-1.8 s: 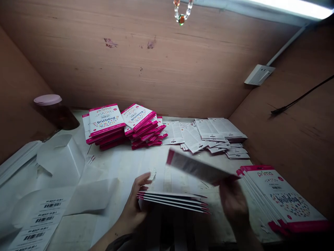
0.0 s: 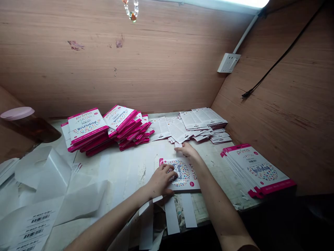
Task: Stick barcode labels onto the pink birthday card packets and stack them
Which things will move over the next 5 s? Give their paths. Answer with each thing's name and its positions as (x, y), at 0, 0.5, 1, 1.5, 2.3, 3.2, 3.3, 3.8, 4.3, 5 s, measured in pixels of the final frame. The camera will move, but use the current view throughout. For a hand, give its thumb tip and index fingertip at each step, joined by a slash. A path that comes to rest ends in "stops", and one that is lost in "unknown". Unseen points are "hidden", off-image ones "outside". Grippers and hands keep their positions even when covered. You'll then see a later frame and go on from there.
stack of pink birthday card packets: (180, 174) (180, 175) (182, 175) (182, 175) (180, 176) (182, 176) (182, 176) (182, 176) (181, 175) (180, 182)
white label strip: (189, 211) (189, 211) (188, 211) (186, 198) hidden hidden hidden hidden hidden hidden
left hand: (172, 195)/(177, 177) (174, 194)/(182, 171) (174, 194)/(182, 174) (175, 195)/(183, 175) (175, 195)/(182, 174) (175, 194)/(182, 177) (175, 196)/(182, 177) (175, 196)/(181, 178) (174, 196)/(181, 179) (179, 175)/(176, 162)

